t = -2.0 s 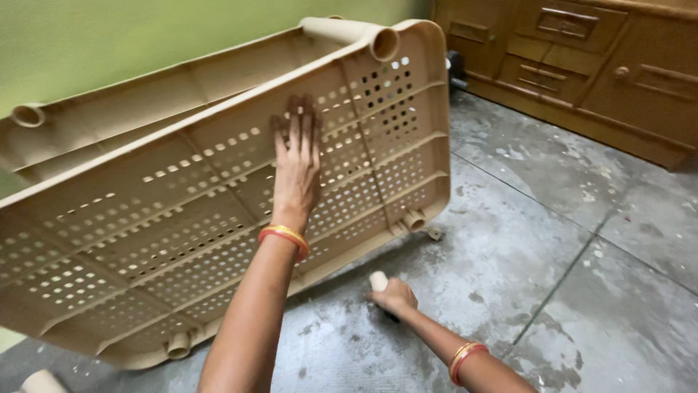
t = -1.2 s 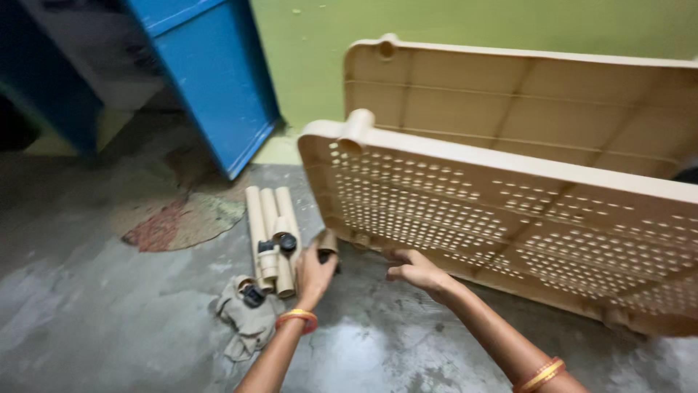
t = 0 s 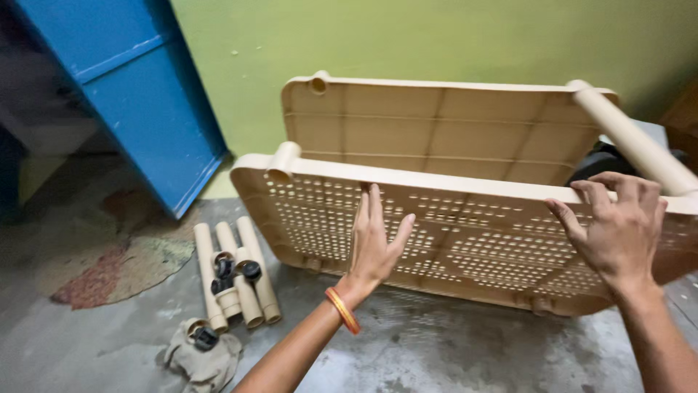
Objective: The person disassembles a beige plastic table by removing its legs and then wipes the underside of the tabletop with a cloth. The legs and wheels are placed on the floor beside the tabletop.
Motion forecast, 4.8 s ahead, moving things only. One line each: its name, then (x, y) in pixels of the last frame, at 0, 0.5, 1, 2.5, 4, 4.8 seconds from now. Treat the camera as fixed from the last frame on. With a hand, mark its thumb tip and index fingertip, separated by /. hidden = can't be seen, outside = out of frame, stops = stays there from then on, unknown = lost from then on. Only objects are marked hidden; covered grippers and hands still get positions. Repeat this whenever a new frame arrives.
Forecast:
beige perforated plastic shelf: (458, 238) (497, 261) (491, 260) (514, 235) (461, 184) (473, 165)
beige solid plastic tabletop: (442, 136) (525, 146) (602, 169) outside (635, 231) (640, 240)
beige plastic table leg tube: (633, 140) outside outside outside (600, 253) (610, 232)
left hand: (411, 220)/(371, 186) (447, 201)/(416, 191) (455, 178)/(443, 164) (595, 206)/(570, 200) (527, 240)/(524, 239) (533, 245)/(533, 234)
right hand: (551, 205)/(577, 186) (596, 237)/(619, 225) (582, 247)/(623, 251) outside (543, 255)/(539, 250) (561, 250)/(566, 228)

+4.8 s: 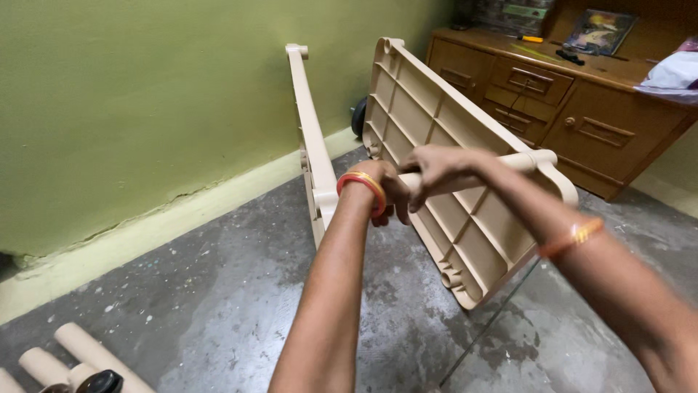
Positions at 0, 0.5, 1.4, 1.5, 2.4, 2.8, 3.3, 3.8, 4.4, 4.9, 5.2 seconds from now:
beige perforated plastic shelf: (316, 164) (325, 182) (315, 180) (317, 181) (315, 178) (316, 172) (320, 133) (320, 132) (314, 149) (295, 195) (292, 197)
beige solid plastic tabletop: (458, 180) (478, 169) (467, 170) (465, 172) (467, 169) (468, 164) (465, 189) (457, 183) (464, 180) (491, 195) (479, 191)
beige plastic table leg tube: (436, 179) (444, 187) (435, 187) (437, 187) (426, 186) (427, 174) (423, 175) (424, 164) (421, 170) (502, 156) (460, 169)
left hand: (395, 216)/(390, 206) (386, 207)/(380, 192) (397, 197)/(396, 190) (398, 185)/(399, 186) (392, 180)/(393, 181) (336, 228)/(298, 197) (318, 190)/(293, 148) (319, 179)/(297, 134) (303, 187)/(278, 146) (253, 214)/(214, 181) (260, 210)/(223, 212)
right hand: (415, 210)/(409, 190) (429, 202)/(428, 188) (423, 202)/(428, 186) (416, 189)/(428, 184) (414, 181)/(421, 181) (403, 210)/(401, 201) (388, 189)/(371, 160) (387, 177)/(391, 160) (370, 182)/(359, 162) (450, 157)/(447, 135) (403, 173)/(397, 151)

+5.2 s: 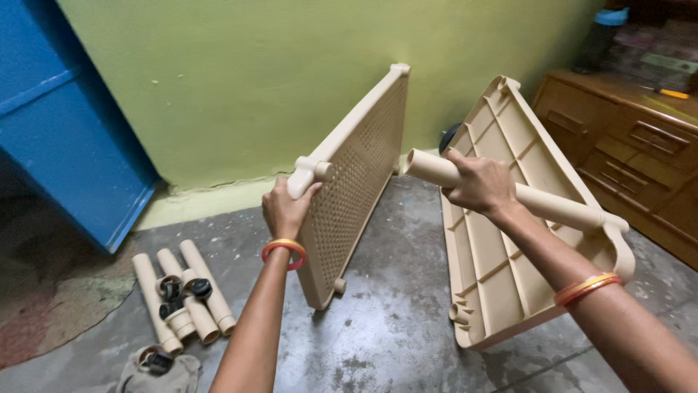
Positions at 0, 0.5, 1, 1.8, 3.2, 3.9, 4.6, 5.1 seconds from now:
beige perforated plastic shelf: (351, 186) (324, 189) (372, 251) stops
beige solid plastic tabletop: (518, 218) (504, 213) (499, 201) (488, 191) (504, 198) (499, 197) stops
beige plastic table leg tube: (504, 193) (474, 196) (448, 199) (417, 220) (439, 193) (436, 198) (427, 194) (426, 196)
left hand: (322, 186)/(296, 181) (263, 178)/(233, 167) (384, 183)/(384, 174) (352, 240)/(356, 233) (389, 187)/(391, 178) (402, 188)/(404, 179) (396, 194)/(405, 185) (408, 204)/(411, 203)
right hand: (448, 185)/(447, 165) (419, 194)/(418, 178) (398, 209)/(410, 174) (532, 238)/(543, 211) (559, 232)/(558, 222) (550, 231)/(553, 226) (545, 232)/(548, 227) (556, 235)/(554, 228)

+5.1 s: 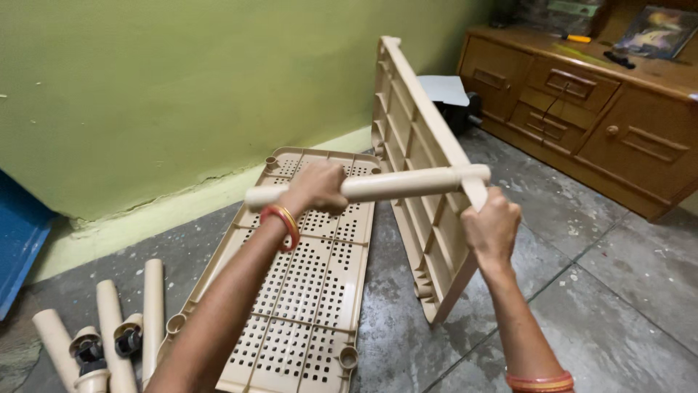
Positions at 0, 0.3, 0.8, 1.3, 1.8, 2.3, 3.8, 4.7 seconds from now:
beige solid plastic tabletop: (423, 172) (419, 175) (418, 169) (415, 169) (417, 168) (420, 170) (420, 169) (411, 182)
beige plastic table leg tube: (351, 189) (346, 190) (350, 188) (342, 199) (344, 192) (356, 185) (352, 204) (247, 281)
left hand: (333, 201)/(336, 199) (327, 198)/(332, 189) (345, 198)/(347, 190) (345, 190)/(346, 186) (352, 211)/(355, 196) (362, 196)/(365, 185) (385, 221)/(387, 212) (284, 281)/(276, 255)
right hand: (484, 209)/(482, 201) (471, 201)/(477, 197) (474, 219)/(459, 164) (466, 214)/(448, 169) (473, 215)/(455, 170) (480, 211)/(463, 167) (487, 209)/(469, 167) (447, 200)/(480, 156)

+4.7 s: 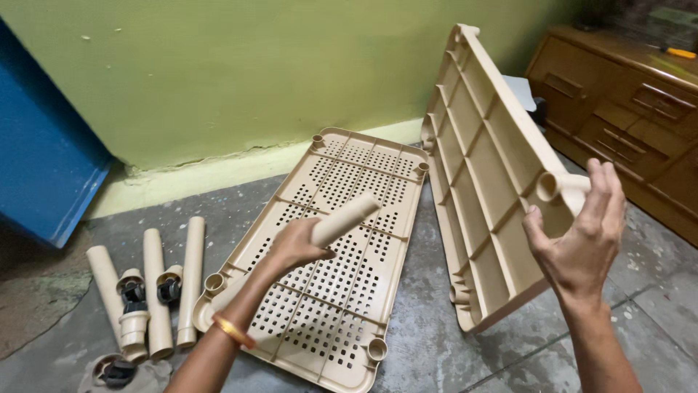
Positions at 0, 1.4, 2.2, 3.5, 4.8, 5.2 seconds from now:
beige solid plastic tabletop: (496, 180) (380, 216) (365, 219) (383, 212) (396, 205) (413, 226)
beige plastic table leg tube: (297, 251) (169, 321) (168, 340) stops
grey cloth: (125, 379) (125, 379) outside (360, 269) (445, 246) (432, 263)
left hand: (334, 258)/(329, 231) (180, 321)/(152, 298) outside (308, 284)/(300, 279) (312, 258)/(293, 246) (330, 190)/(317, 184)
right hand: (538, 207)/(594, 164) (347, 298)/(337, 264) (311, 306)/(316, 284) (395, 263)/(393, 258) (487, 262)/(483, 255) (468, 293)/(462, 279)

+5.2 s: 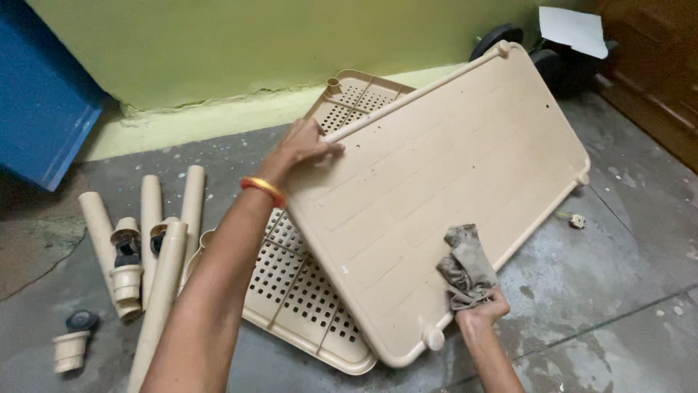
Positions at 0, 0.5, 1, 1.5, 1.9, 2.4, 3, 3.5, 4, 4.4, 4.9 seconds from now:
beige solid plastic tabletop: (436, 202) (427, 194) (421, 198) (440, 214) (436, 184) (431, 176) (456, 201) (446, 192) (427, 184) (412, 183) (410, 185)
grey cloth: (467, 267) (421, 225) (431, 235) (431, 235) (431, 235) (431, 235) (431, 235) (340, 213) (263, 173) (261, 153) (268, 148)
left hand: (337, 151)/(323, 142) (367, 185)/(364, 151) (321, 264)/(295, 228) (317, 251)/(300, 212) (308, 178)/(295, 155) (306, 216)/(277, 202) (289, 251)/(269, 242) (289, 216)/(277, 203) (284, 210)/(267, 201) (291, 210)/(267, 201) (293, 210)/(263, 203)
right hand: (492, 284)/(486, 265) (446, 270)/(443, 265) (497, 219)/(497, 220) (516, 262)/(517, 259) (481, 253)/(475, 251) (462, 251)/(480, 243) (503, 266)/(500, 271) (379, 244)/(377, 216) (305, 236)/(289, 215) (290, 194)/(278, 175) (281, 173)/(275, 152)

